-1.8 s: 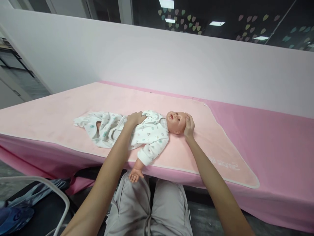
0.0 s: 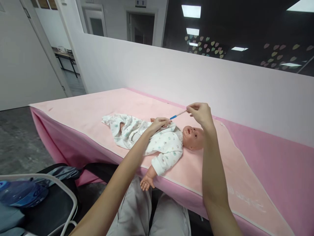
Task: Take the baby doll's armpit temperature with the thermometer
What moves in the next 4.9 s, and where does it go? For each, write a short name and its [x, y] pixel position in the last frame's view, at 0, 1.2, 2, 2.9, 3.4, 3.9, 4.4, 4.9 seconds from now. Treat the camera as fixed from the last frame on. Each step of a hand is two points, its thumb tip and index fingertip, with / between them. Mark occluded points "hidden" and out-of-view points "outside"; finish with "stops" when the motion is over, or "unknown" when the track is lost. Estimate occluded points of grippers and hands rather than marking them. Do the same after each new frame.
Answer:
glass thermometer with blue end: [179, 114] [173, 118] [173, 120] [172, 121] [172, 120] [172, 120] [172, 121] [192, 139]
left hand: [171, 121]/[171, 122] [168, 118]/[169, 116] [170, 121]/[170, 119] [169, 118]/[169, 123] [169, 119]/[168, 122] [169, 119]/[168, 122] [169, 119]/[168, 123] [174, 132]/[175, 129]
right hand: [187, 109]/[185, 109] [181, 122]/[180, 118] [183, 123]/[180, 120] [183, 121]/[178, 119] [182, 122]/[178, 119] [182, 122]/[178, 119] [182, 121]/[178, 119] [203, 139]/[200, 144]

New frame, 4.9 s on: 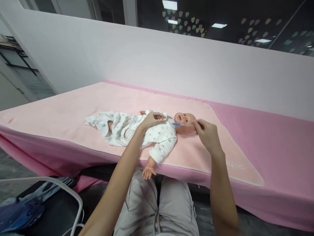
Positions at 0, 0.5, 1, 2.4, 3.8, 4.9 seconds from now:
glass thermometer with blue end: [184, 125] [179, 139] hidden hidden hidden [180, 139]
left hand: [166, 121]/[166, 118] [165, 119]/[166, 119] [165, 118]/[165, 118] [165, 123]/[166, 121] [165, 123]/[166, 120] [154, 128]/[154, 125]
right hand: [194, 123]/[191, 128] [181, 146]/[182, 143] [167, 124]/[163, 116] [168, 122]/[163, 119] [168, 121]/[164, 118] [156, 126]/[154, 125]

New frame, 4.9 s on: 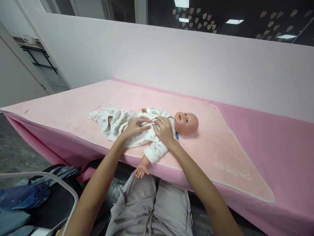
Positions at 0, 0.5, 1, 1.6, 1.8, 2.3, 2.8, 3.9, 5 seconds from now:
left hand: [151, 126]/[152, 123] [152, 124]/[153, 124] [149, 122]/[150, 122] [140, 132]/[141, 124] [139, 131]/[140, 125] [139, 130]/[141, 126] [138, 130]/[141, 127] stops
right hand: [154, 124]/[152, 123] [154, 124]/[153, 125] [155, 123]/[153, 124] [145, 131]/[141, 125] [146, 128]/[143, 126] [148, 126]/[146, 127] [148, 126]/[147, 128] [148, 127]/[145, 127] [147, 128]/[142, 131]

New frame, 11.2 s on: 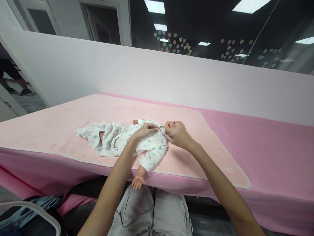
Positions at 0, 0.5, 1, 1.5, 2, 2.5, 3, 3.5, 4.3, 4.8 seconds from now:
glass thermometer with blue end: hidden [188, 115] [185, 121] [180, 135] [177, 144] [174, 152] [171, 147] stops
right hand: [169, 126]/[172, 133] [175, 114]/[174, 123] [176, 117]/[179, 127] [179, 123]/[182, 134] [172, 146]/[171, 148] [173, 144]/[166, 143] [157, 133]/[152, 124] [157, 132]/[154, 125] [157, 131]/[154, 124] [158, 130]/[156, 123]

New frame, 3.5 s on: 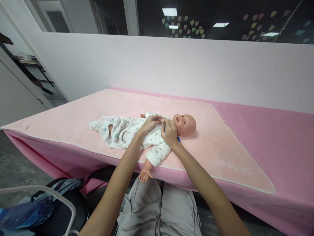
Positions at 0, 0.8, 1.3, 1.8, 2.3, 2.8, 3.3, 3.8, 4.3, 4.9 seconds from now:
left hand: [163, 123]/[165, 120] [163, 122]/[164, 120] [163, 122]/[164, 120] [154, 123]/[156, 124] [151, 126]/[152, 126] [150, 125]/[152, 126] [150, 125]/[152, 125] [150, 126]/[151, 122] [138, 130]/[142, 130] [139, 129]/[142, 128]
right hand: [165, 126]/[161, 118] [164, 124]/[161, 117] [165, 123]/[163, 116] [165, 126]/[160, 121] [152, 130]/[149, 128] [151, 128]/[151, 129] [152, 128]/[151, 126] [152, 127]/[153, 128] stops

